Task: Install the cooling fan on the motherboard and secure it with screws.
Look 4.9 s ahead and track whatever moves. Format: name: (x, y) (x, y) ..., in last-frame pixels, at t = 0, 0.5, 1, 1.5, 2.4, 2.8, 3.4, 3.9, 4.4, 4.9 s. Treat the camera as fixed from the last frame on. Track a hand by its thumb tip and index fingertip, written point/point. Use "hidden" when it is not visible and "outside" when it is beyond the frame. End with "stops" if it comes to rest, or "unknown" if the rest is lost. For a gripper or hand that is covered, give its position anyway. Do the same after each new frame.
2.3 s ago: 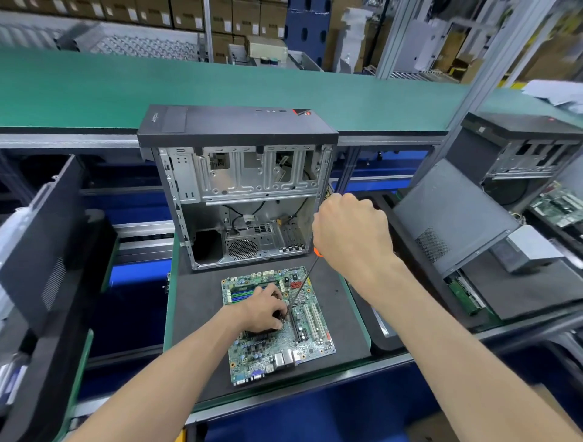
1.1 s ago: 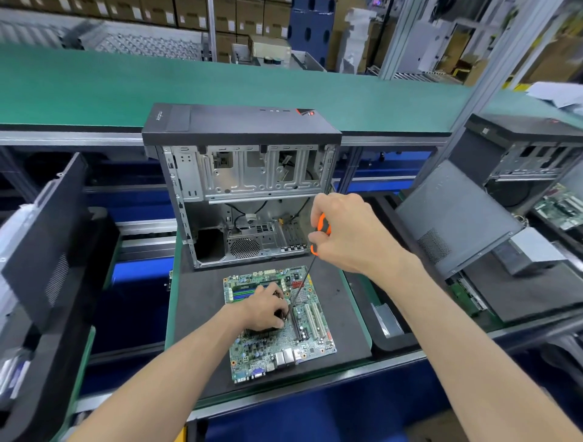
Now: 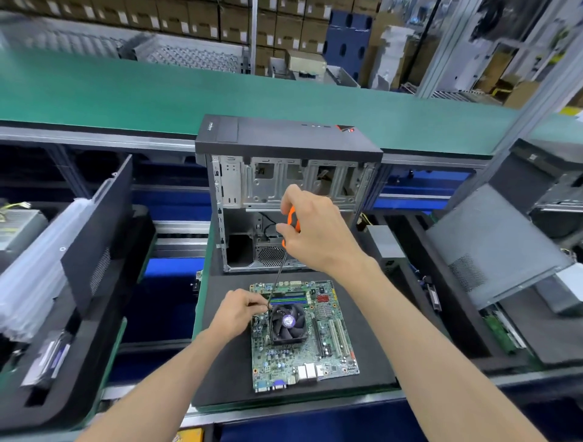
orange-handled screwdriver: (288, 246) (287, 247) (288, 243) (286, 245) (276, 255) (273, 256) (279, 254) stops
left hand: (265, 309)/(269, 310) (265, 312)/(269, 311) (264, 306)/(269, 311) (261, 305)/(263, 313) (278, 334)/(276, 303) stops
right hand: (281, 223)/(288, 211) (281, 223)/(287, 212) (282, 220)/(288, 206) (281, 221)/(287, 208) (268, 226)/(276, 218) (268, 230)/(274, 219) (277, 226)/(286, 220) (264, 214)/(282, 211) (275, 230)/(278, 214) (279, 226)/(283, 221)

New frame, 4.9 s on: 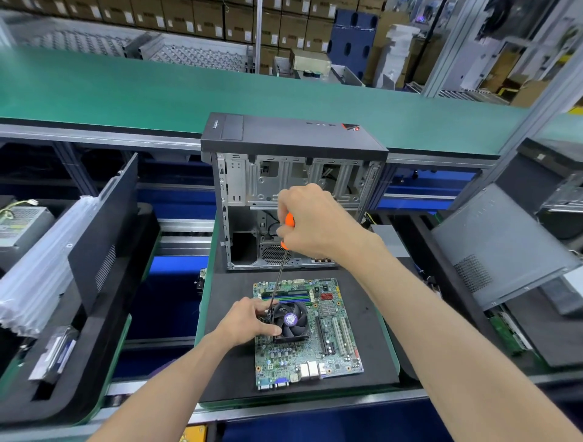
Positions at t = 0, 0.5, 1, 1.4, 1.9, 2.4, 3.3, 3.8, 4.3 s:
right hand: (284, 223)/(288, 219) (286, 206)/(304, 213) (277, 228)/(281, 217) (282, 233)/(283, 219) (288, 228)/(286, 219) (276, 210)/(286, 208) (270, 215)/(286, 210) (273, 233)/(269, 218) (275, 218)/(284, 210)

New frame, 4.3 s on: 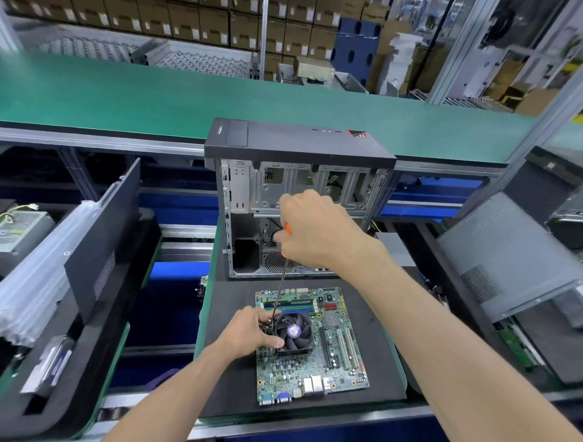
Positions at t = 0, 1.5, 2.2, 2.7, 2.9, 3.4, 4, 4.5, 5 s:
right hand: (280, 228)/(290, 220) (271, 229)/(280, 217) (278, 221)/(291, 221) (279, 218)/(292, 221) (281, 238)/(277, 226) (285, 238)/(278, 231) (279, 217)/(296, 217) (272, 216)/(288, 214) (276, 226)/(288, 217)

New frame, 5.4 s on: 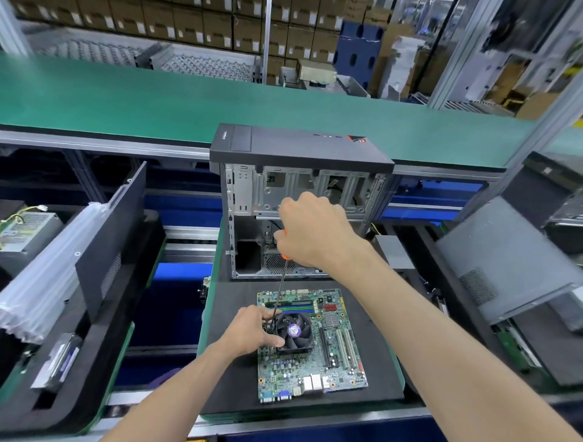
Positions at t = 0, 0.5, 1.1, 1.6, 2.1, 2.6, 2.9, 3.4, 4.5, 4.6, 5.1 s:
orange-handled screwdriver: (286, 258) hidden hidden (283, 281) (281, 276) (307, 249) (334, 250) (337, 256) (346, 257) (347, 260) (343, 261)
left hand: (286, 341)/(279, 308) (307, 239)/(307, 240) (306, 255)/(302, 242) (304, 261)/(303, 267) (289, 265)/(296, 255) (293, 306)/(297, 310) (318, 312)/(319, 318) (313, 318)/(313, 323) (348, 245)/(359, 250) (348, 245)/(359, 251) (347, 255)/(353, 250)
right hand: (279, 227)/(291, 222) (286, 221)/(296, 229) (278, 232)/(288, 236) (285, 227)/(285, 228) (274, 242)/(278, 231) (308, 223)/(311, 213) (339, 220)/(341, 209) (345, 227)/(348, 220) (347, 237)/(348, 228) (346, 232)/(354, 231) (342, 225)/(352, 224)

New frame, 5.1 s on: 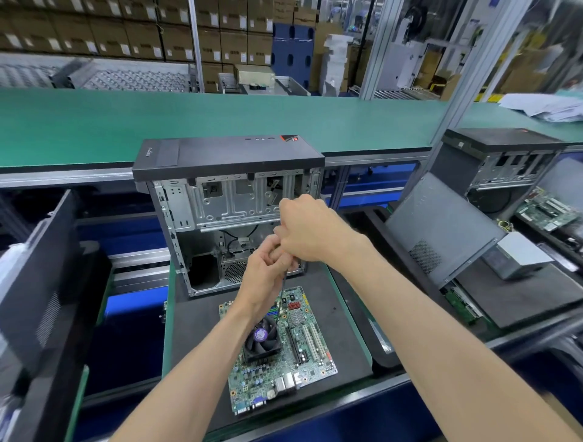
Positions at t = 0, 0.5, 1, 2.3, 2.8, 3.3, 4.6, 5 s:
left hand: (290, 251)/(295, 245) (289, 248)/(296, 243) (287, 251)/(294, 253) (287, 234)/(295, 252) (294, 248)/(299, 248) (296, 252)/(294, 259) (282, 255)/(286, 258) (285, 257)/(292, 262)
right hand: (278, 224)/(288, 221) (276, 226)/(286, 221) (277, 224)/(289, 221) (285, 223)/(279, 222) (279, 223)/(293, 222) (281, 222)/(289, 221) (274, 246)/(276, 231) (275, 229)/(282, 224)

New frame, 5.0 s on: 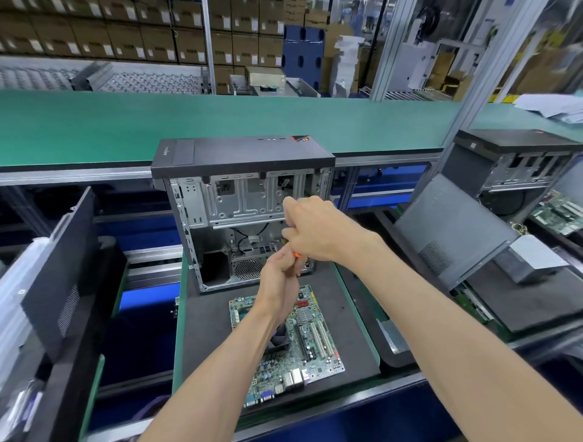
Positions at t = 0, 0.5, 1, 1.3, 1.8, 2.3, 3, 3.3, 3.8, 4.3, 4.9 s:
orange-handled screwdriver: (297, 256) (296, 253) (293, 258) (295, 254) (290, 263) (277, 249) (251, 280) (248, 284) (250, 291) (241, 294) (245, 292)
left hand: (295, 254)/(302, 258) (293, 250)/(297, 254) (296, 256)/(298, 257) (296, 253)/(290, 256) (294, 247)/(305, 255) (275, 305)/(282, 308) (249, 348)/(254, 347) (250, 348)/(257, 348) (255, 342)/(255, 342) (246, 284)/(249, 290) (249, 274)/(255, 283)
right hand: (287, 226)/(293, 221) (282, 218)/(290, 214) (283, 222)/(296, 221) (289, 241)/(293, 233) (280, 226)/(295, 223) (268, 230)/(273, 218) (241, 257)/(246, 247) (224, 260)/(242, 251) (238, 254)/(248, 255) (218, 266)/(227, 258) (222, 260)/(239, 252)

